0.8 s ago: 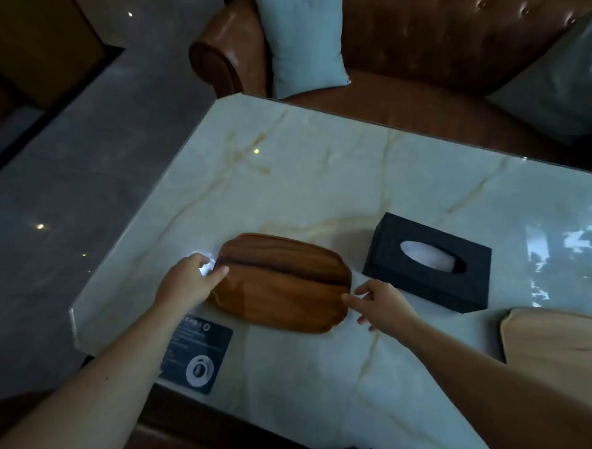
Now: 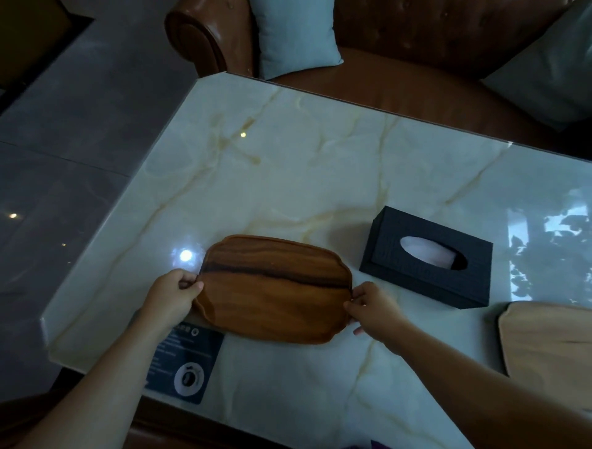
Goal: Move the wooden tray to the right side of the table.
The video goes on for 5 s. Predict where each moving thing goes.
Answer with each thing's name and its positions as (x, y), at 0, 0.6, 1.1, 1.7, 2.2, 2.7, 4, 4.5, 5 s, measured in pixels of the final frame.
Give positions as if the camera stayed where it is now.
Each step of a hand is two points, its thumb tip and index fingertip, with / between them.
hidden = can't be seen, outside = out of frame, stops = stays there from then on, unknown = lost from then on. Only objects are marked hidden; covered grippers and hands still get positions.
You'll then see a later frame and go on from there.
dark striped wooden tray: (274, 289) (373, 291) (523, 334) (558, 348) (538, 347) (521, 345) (565, 380) outside outside
left hand: (201, 284)/(200, 281) (289, 287)/(290, 286) (465, 329)/(470, 326) (523, 355)/(525, 353) (517, 359)/(520, 363) (510, 354)/(505, 354) (587, 358)/outside outside outside
right hand: (346, 303)/(349, 298) (475, 311)/(474, 305) outside outside outside outside outside outside outside

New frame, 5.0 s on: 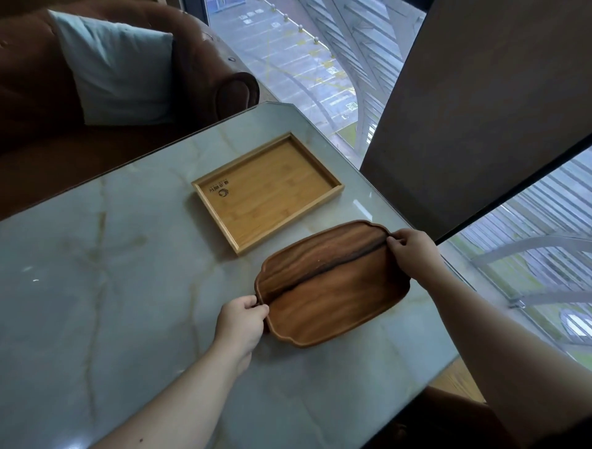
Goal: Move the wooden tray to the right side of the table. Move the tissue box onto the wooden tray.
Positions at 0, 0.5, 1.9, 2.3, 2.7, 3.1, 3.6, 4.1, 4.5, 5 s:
black tissue box: outside outside outside outside outside outside (81, 331) (200, 239) (247, 200) (268, 186)
left hand: (267, 308)/(271, 303) (275, 302)/(277, 296) outside outside outside outside (11, 413)/outside (182, 275)/(160, 204) (235, 227)/(217, 164) (265, 209)/(242, 155)
right hand: (389, 237)/(386, 237) (391, 232)/(387, 234) outside outside outside outside (85, 375)/(45, 302) (225, 260)/(191, 198) (279, 209)/(239, 159) (302, 188)/(259, 148)

